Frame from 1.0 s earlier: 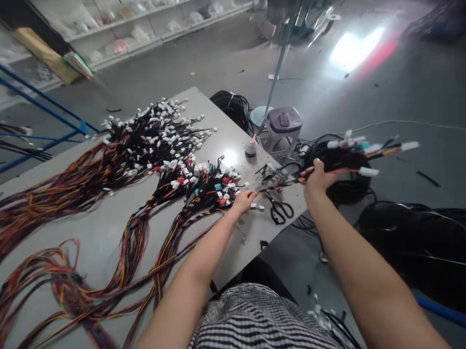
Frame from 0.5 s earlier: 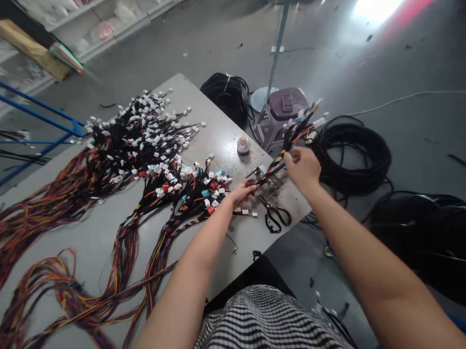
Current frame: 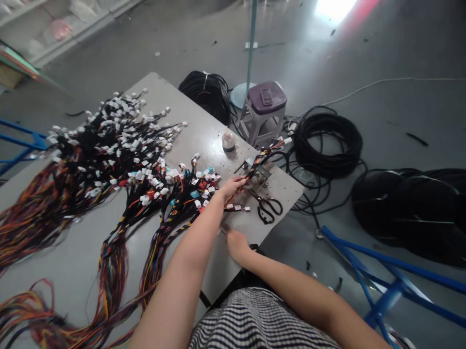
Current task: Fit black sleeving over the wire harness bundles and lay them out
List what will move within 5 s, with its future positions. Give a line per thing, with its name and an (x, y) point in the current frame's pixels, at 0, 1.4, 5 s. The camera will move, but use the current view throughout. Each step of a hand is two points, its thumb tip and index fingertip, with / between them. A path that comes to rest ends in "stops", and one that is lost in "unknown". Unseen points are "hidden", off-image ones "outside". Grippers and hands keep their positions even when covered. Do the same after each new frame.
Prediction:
wire harness with black sleeve and white and blue connectors: (249, 175) (248, 174) (159, 348)
metal hex key: (224, 232) (254, 190) hidden
left hand: (248, 180)/(249, 180) (246, 181)/(246, 180) outside
right hand: (229, 238)/(226, 237) (260, 188)/(254, 196) unknown

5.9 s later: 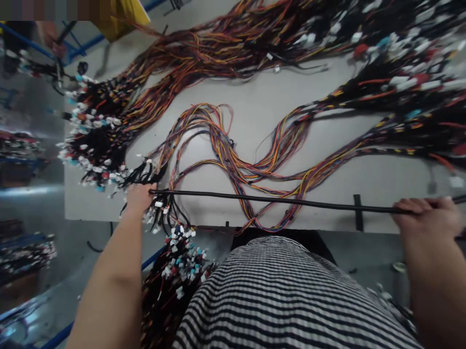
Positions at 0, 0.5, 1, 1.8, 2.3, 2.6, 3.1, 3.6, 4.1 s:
wire harness with black sleeve and white and blue connectors: (277, 200) (396, 176) outside outside outside outside outside outside outside
right hand: (438, 198)/(429, 204) outside outside outside outside outside outside outside outside

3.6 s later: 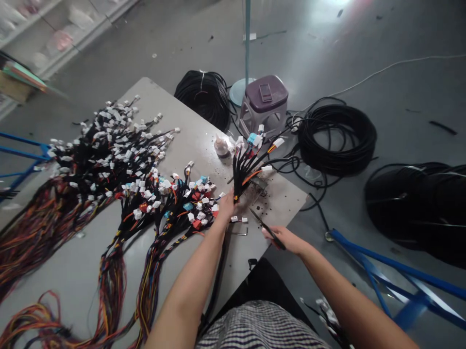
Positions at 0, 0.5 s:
black scissors: (269, 231) (254, 212)
right hand: (259, 229)/(267, 240) (242, 204)/(248, 220)

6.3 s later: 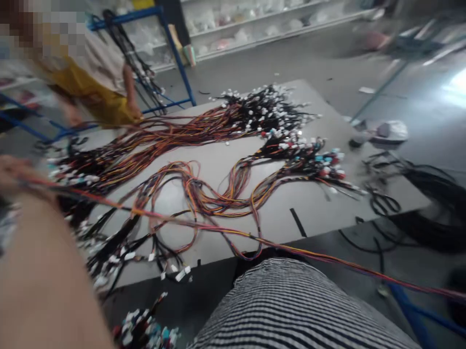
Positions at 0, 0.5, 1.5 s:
wire harness with red and white connectors: (297, 191) (341, 221) (375, 157)

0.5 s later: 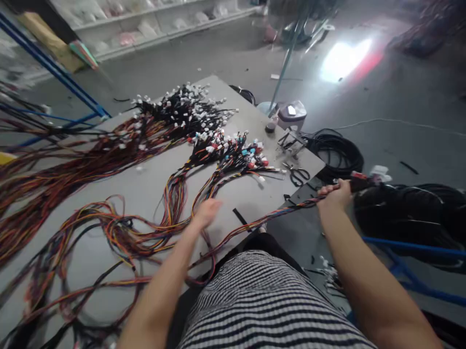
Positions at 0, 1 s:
wire harness with red and white connectors: (269, 216) (285, 144)
left hand: (231, 193)/(230, 195) (286, 145)/(283, 147)
right hand: (336, 181)/(336, 188) (290, 144)/(289, 149)

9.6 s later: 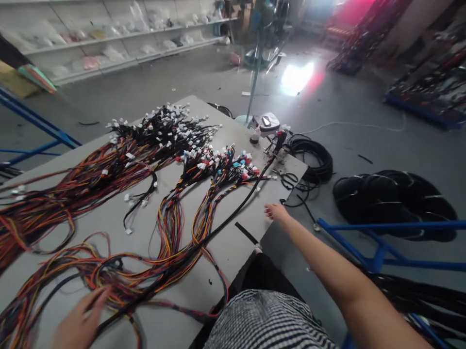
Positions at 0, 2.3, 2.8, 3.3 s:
wire harness with red and white connectors: (218, 229) hidden hidden (236, 218)

